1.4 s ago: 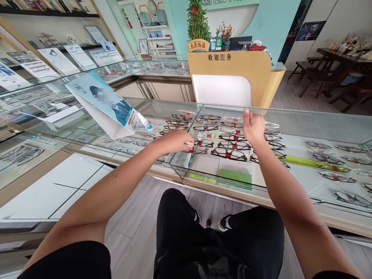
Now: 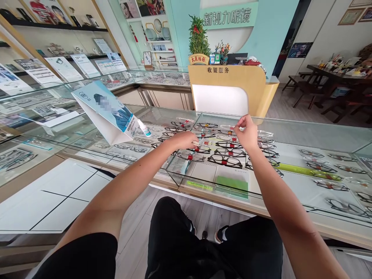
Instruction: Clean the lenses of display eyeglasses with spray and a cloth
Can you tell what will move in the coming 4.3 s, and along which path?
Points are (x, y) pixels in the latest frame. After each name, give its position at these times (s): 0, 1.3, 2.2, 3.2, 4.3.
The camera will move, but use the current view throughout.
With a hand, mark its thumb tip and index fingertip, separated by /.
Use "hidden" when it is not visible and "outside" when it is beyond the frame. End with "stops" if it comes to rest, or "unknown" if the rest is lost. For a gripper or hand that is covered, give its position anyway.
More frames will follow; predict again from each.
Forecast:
black-framed eyeglasses with red tag: hidden (228, 120) (229, 122) (226, 127) (225, 127)
small cream cleaning cloth: (195, 144) (212, 120) (215, 123) (218, 130) (218, 131)
left hand: (195, 149)/(194, 149) (226, 121)/(222, 124) (229, 122)/(225, 125) (219, 131)/(221, 131) (219, 133)/(219, 132)
right hand: (236, 128)/(240, 125) (233, 119)/(241, 124) (225, 124)/(231, 128) (221, 127)/(232, 135) (222, 126)/(231, 135)

